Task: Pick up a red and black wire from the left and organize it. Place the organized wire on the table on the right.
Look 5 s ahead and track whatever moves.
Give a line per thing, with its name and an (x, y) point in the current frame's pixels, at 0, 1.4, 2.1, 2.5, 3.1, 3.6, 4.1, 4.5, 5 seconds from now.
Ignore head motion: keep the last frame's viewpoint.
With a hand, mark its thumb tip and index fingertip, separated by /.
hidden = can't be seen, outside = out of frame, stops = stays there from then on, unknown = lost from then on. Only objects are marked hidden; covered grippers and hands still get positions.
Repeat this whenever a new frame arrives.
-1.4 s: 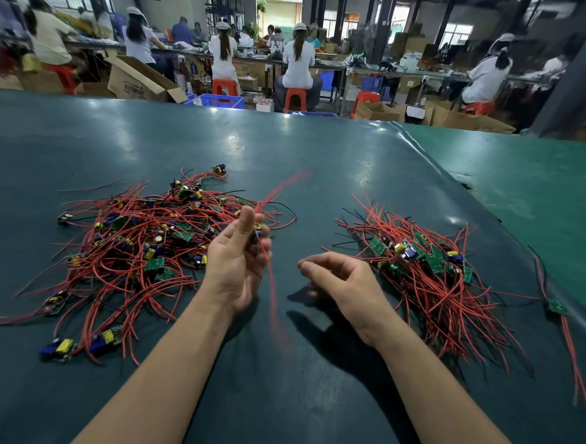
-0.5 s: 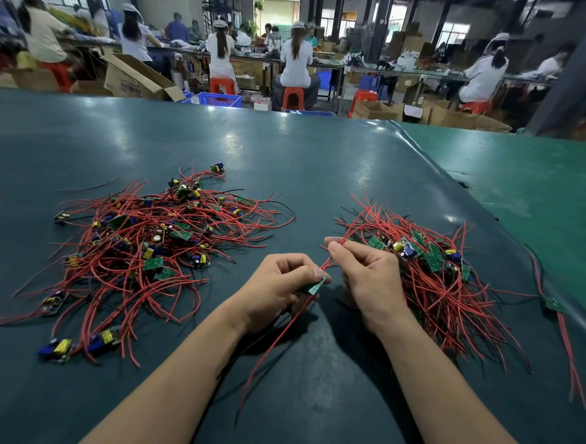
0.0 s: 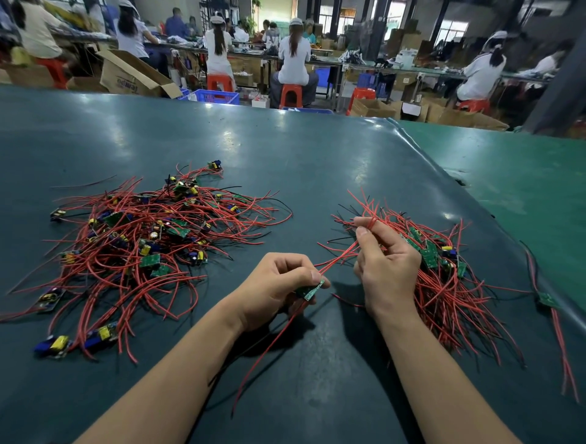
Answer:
small circuit board with red and black wires: (311, 291) (301, 269) (404, 227) (397, 227) stops
small circuit board with red and black wires: hidden hidden hidden hidden hidden (312, 251) (337, 242) (312, 244) (311, 253)
left hand: (322, 279)/(319, 288) (305, 253)/(316, 256) (231, 206)/(253, 222) (243, 216)/(252, 225) (229, 221)/(229, 216) (293, 232)/(295, 220) (261, 216)/(257, 236) (315, 247)/(312, 246) (311, 253)/(303, 263)
right hand: (357, 227)/(353, 222) (304, 259)/(297, 268) (383, 230)/(383, 224) (372, 227)/(365, 220) (331, 244)/(323, 240) (321, 239)/(315, 240) (348, 229)/(346, 236) (324, 238)/(323, 235) (315, 242)/(312, 241)

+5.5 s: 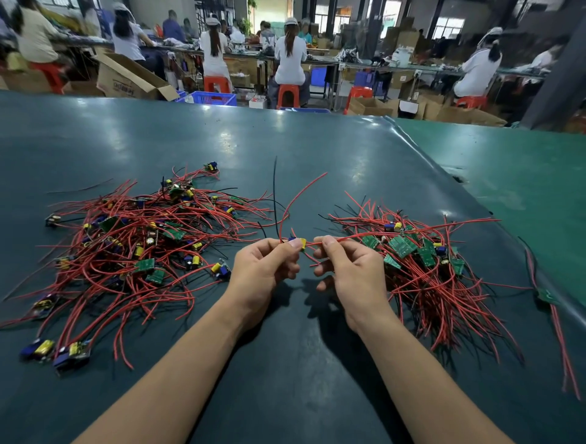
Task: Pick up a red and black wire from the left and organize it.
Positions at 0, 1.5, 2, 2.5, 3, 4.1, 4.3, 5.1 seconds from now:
small circuit board with red and black wires: (297, 243) (291, 238) (286, 235) (284, 242) (306, 269) (305, 288) (307, 293) (307, 277)
left hand: (302, 246)/(297, 254) (293, 238)/(290, 252) (286, 235)/(279, 250) (283, 229)/(284, 240) (322, 271)/(303, 272) (313, 283)/(317, 292) (315, 287)/(319, 297) (319, 271)/(316, 279)
right hand: (325, 237)/(314, 242) (347, 222)/(334, 235) (371, 220)/(359, 228) (324, 236)/(311, 242) (316, 249)/(304, 255) (333, 231)/(339, 239) (349, 225)/(349, 223) (314, 248)/(307, 253)

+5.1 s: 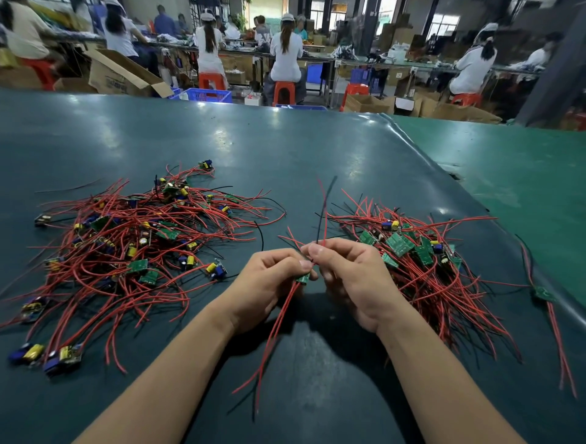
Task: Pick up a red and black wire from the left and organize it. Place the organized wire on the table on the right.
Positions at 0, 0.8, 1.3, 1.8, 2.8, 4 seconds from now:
small circuit board with red and black wires: (304, 276) (297, 264) (320, 252) (395, 223) stops
small circuit board with red and black wires: (216, 270) (216, 270) hidden hidden (308, 248) (288, 245)
left hand: (316, 270)/(314, 279) (305, 255)/(313, 257) (253, 213)/(277, 226) (244, 276)/(247, 262) (306, 262)/(315, 234) (290, 243)/(281, 244)
right hand: (311, 247)/(304, 252) (303, 249)/(300, 277) (311, 255)/(319, 277) (359, 219)/(339, 239) (314, 243)/(305, 244) (290, 268)/(292, 241)

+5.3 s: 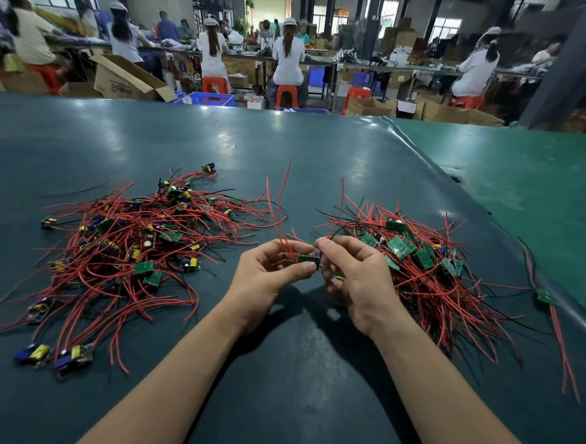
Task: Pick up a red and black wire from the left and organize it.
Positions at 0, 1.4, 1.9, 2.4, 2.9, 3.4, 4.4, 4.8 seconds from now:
small circuit board with red and black wires: (309, 260) (300, 259) (298, 248) (308, 253) (300, 248) (294, 243) (303, 289) (293, 292)
left hand: (313, 272)/(311, 252) (303, 267)/(306, 251) (295, 263)/(295, 245) (306, 261)/(306, 253) (306, 261)/(293, 253) (299, 255)/(282, 247) (321, 264)/(330, 288) (321, 278)/(321, 301)
right hand: (317, 241)/(322, 246) (387, 231)/(382, 220) (316, 242)/(309, 251) (319, 244)/(311, 242) (348, 224)/(334, 231) (393, 213)/(372, 230) (313, 246)/(304, 264) (351, 228)/(339, 235)

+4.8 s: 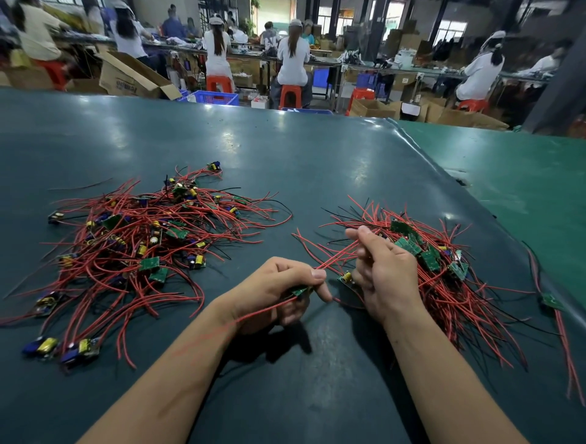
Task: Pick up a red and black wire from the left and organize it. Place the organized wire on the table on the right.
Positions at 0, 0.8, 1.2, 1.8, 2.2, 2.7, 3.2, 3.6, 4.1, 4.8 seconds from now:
small circuit board with red and black wires: (299, 290) (317, 257) (431, 221) hidden hidden hidden hidden hidden hidden hidden
small circuit board with red and black wires: hidden hidden hidden hidden hidden hidden hidden (308, 235) (316, 233) (344, 227)
left hand: (328, 277)/(328, 300) (316, 252)/(328, 247) (269, 232)/(284, 218) (267, 243)/(266, 235) (206, 254)/(203, 232) (257, 230)/(273, 216) (318, 256)/(320, 244) (298, 272)/(296, 249) (269, 239)/(271, 226) (247, 231)/(222, 217)
right hand: (358, 228)/(345, 234) (303, 259)/(313, 272) (419, 213)/(407, 228) (380, 219)/(352, 243) (369, 220)/(331, 250) (293, 267)/(294, 272) (304, 261)/(300, 265) (338, 234)/(325, 242) (349, 231)/(335, 241) (396, 227)/(383, 233)

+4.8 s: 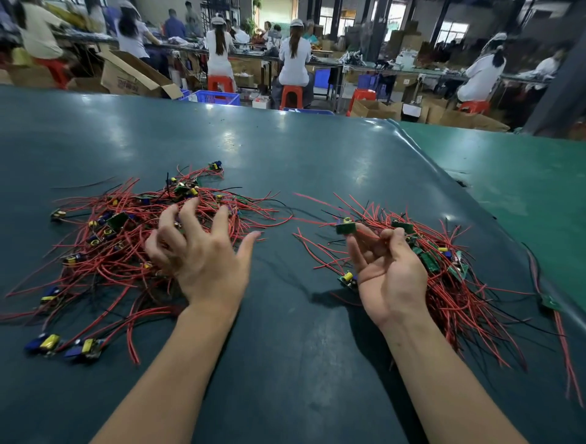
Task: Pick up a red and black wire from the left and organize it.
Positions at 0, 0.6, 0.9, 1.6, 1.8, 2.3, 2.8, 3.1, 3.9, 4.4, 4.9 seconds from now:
small circuit board with red and black wires: (345, 227) (303, 253) (306, 262) (305, 250) (308, 253) (311, 257) (312, 261) (307, 258) (305, 260) (305, 262) (306, 255)
left hand: (249, 230)/(224, 217) (305, 247)/(305, 250) (308, 255)/(306, 254) (303, 261)/(294, 248) (305, 264)/(296, 249) (304, 263)/(305, 254) (306, 268)/(306, 257) (303, 265)/(303, 256) (304, 267)/(302, 258) (302, 268)/(301, 259) (308, 264)/(304, 253)
right hand: (397, 228)/(383, 234) (305, 257)/(309, 241) (309, 261)/(318, 260) (328, 244)/(322, 249) (323, 244)/(318, 248) (318, 245)/(317, 252) (332, 233)/(318, 251) (344, 231)/(334, 240) (380, 219)/(360, 235) (396, 219)/(383, 245) (322, 244)/(313, 250)

